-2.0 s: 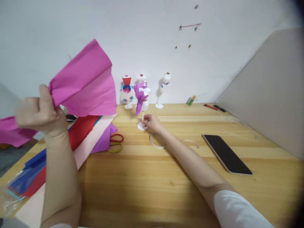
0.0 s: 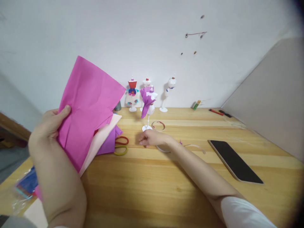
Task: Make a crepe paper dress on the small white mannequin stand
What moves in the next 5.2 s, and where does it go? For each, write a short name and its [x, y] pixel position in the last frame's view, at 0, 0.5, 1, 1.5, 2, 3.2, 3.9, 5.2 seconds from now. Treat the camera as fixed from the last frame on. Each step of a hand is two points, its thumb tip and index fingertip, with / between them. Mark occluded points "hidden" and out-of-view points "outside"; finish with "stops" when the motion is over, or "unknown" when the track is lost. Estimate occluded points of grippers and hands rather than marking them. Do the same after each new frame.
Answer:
magenta crepe paper sheet: [83, 117] [87, 124] [87, 120] [90, 126] [89, 129] [93, 133] [94, 135] hidden
left hand: [74, 106]/[73, 114] [82, 111]/[79, 117] [79, 109]/[80, 116] [84, 114]/[80, 120] [82, 115]/[78, 123] [86, 121]/[82, 122] [90, 123]/[87, 124] unknown
right hand: [141, 145]/[142, 147] [133, 153]/[129, 152] [119, 120]/[121, 116] [121, 122]/[123, 122] [120, 126]/[124, 130] [125, 131]/[130, 136] [130, 133]/[134, 137] [126, 149]/[121, 145]

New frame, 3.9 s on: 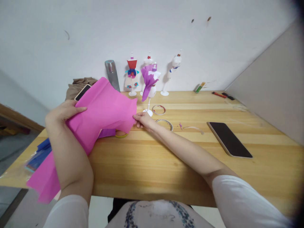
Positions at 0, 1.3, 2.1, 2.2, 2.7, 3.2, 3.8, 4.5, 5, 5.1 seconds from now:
magenta crepe paper sheet: [93, 120] hidden [61, 59] [61, 57] [93, 50] [101, 58] [99, 59] outside [121, 132] [119, 136]
scissors with red and yellow handles: [120, 134] [118, 133] [114, 131] [112, 129] [105, 120] [124, 115] [131, 112] [155, 94] [178, 126] [176, 131]
right hand: [130, 117]/[134, 121] [126, 133]/[121, 129] [118, 134]/[116, 127] [115, 130]/[112, 125] [110, 120]/[106, 116] [121, 117]/[118, 108] [121, 118]/[119, 106] [141, 97]/[139, 90] [165, 115]/[155, 123] [164, 119]/[157, 128]

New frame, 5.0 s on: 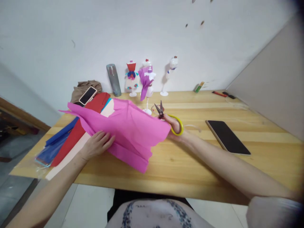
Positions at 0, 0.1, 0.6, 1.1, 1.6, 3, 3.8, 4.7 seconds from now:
magenta crepe paper sheet: [121, 129] [120, 133] [135, 144] [135, 142] [133, 137] [134, 137] [135, 138] [132, 138]
scissors with red and yellow handles: [166, 118] [165, 122] [167, 122] [179, 118] [177, 105] [182, 108] [182, 107] [204, 107]
left hand: [105, 138]/[115, 138] [106, 140]/[116, 138] [133, 164]/[133, 151] unknown
right hand: [161, 112]/[153, 121] [161, 116]/[155, 125] [160, 132]/[157, 124] [168, 126]/[163, 116] [164, 108]/[170, 107] [169, 111]/[170, 103] [169, 112]/[169, 104] [192, 115]/[189, 108]

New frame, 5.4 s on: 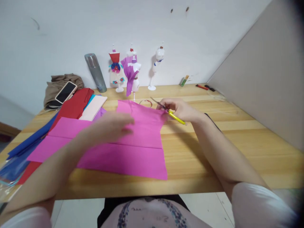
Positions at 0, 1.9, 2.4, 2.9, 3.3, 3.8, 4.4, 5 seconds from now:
magenta crepe paper sheet: [121, 144] [112, 139] [114, 139] [115, 138] [113, 135] stops
scissors with red and yellow handles: [169, 112] [162, 115] [173, 102] [164, 103] [172, 95] stops
left hand: [127, 128]/[126, 128] [118, 105]/[117, 112] unknown
right hand: [161, 118]/[159, 113] [160, 118]/[158, 117] [164, 109]/[162, 104] [150, 106]/[154, 95] [159, 97]/[164, 91] [158, 98]/[164, 92] stops

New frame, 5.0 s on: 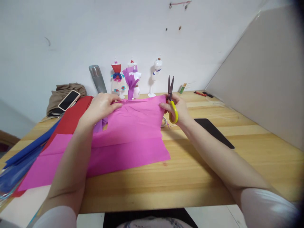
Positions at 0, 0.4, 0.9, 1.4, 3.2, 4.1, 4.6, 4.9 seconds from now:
scissors with red and yellow handles: [171, 101] [171, 101] [170, 101] [179, 98] [176, 100] [177, 101] [175, 102] [173, 103]
left hand: [120, 104]/[122, 103] [117, 103]/[117, 107] [119, 107]/[120, 110] [115, 104]/[117, 107] [118, 104]/[121, 105] [117, 96]/[118, 100] [120, 103]/[123, 98] [121, 101]/[119, 105]
right hand: [157, 104]/[163, 98] [157, 105]/[162, 98] [157, 106]/[161, 99] [165, 105]/[170, 100] [160, 105]/[166, 99] [162, 105]/[167, 99] [160, 107]/[166, 99] [158, 110]/[163, 102]

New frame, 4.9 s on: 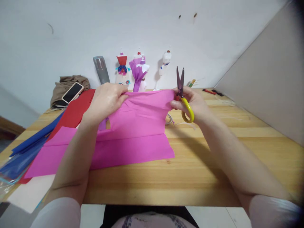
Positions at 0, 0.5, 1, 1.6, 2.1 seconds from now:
scissors with red and yellow handles: [182, 98] [194, 115] [188, 118] [181, 121] [180, 120]
right hand: [166, 105]/[171, 97] [188, 124]/[185, 118] unknown

